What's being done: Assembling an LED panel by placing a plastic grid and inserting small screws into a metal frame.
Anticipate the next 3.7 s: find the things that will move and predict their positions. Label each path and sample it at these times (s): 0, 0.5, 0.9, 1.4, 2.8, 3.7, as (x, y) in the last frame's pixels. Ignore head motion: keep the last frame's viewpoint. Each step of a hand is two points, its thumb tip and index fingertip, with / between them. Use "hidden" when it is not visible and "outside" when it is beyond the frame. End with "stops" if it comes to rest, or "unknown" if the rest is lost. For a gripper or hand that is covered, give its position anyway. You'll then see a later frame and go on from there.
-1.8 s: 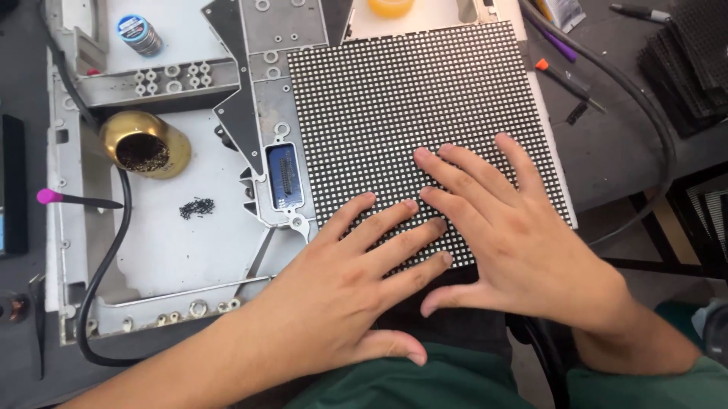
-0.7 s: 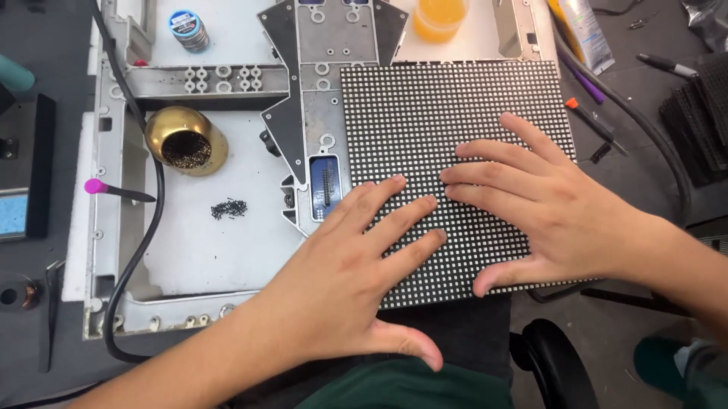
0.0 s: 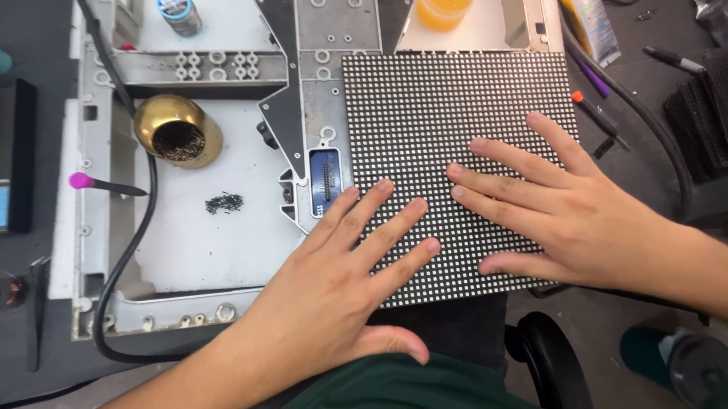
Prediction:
left hand: (432, 366)/(440, 243) (435, 378)/(449, 272) (421, 383)/(424, 278) (412, 388)/(416, 277) (402, 351)/(399, 285) (438, 302)/(409, 204)
right hand: (485, 285)/(453, 192) (472, 268)/(455, 206) (471, 284)/(443, 226) (445, 289)/(398, 209) (452, 291)/(395, 221) (479, 287)/(440, 225)

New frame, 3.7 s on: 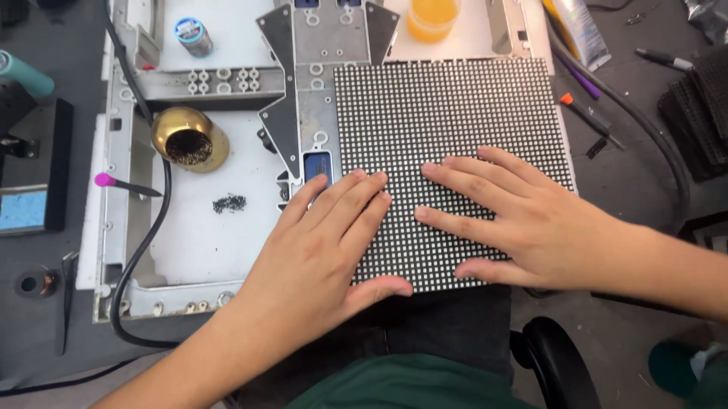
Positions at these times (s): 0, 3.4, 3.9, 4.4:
left hand: (413, 288)/(384, 197) (222, 179)/(206, 188) (217, 176)/(208, 177) (293, 148)/(307, 150)

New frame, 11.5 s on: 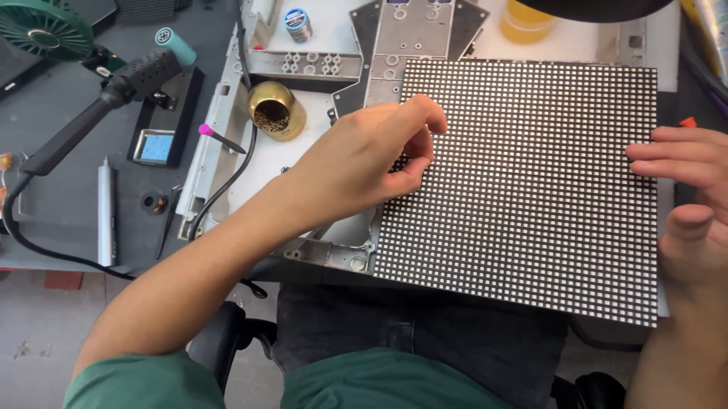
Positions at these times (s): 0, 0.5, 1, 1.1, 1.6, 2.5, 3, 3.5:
left hand: (417, 157)/(432, 137) (426, 159)/(440, 145) (405, 154)/(428, 140) (368, 140)/(393, 124) (282, 157)/(291, 167) (464, 162)/(455, 164) (462, 165)/(456, 172) (435, 157)/(441, 183)
right hand: (699, 220)/(639, 172) (695, 218)/(640, 172) (691, 218)/(636, 173) (692, 220)/(636, 173) (679, 216)/(629, 166) (691, 215)/(638, 171) stops

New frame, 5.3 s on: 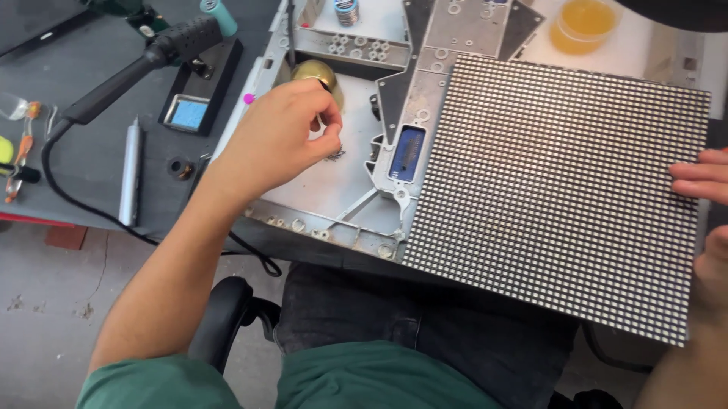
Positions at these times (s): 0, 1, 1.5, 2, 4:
left hand: (335, 133)/(330, 138) (561, 169)/(540, 180) (564, 168)/(545, 179) (558, 172)/(547, 183) (335, 148)/(325, 148)
right hand: outside/(678, 187) outside/(692, 196) outside/(693, 194) outside/(697, 194) (727, 238)/(675, 189)

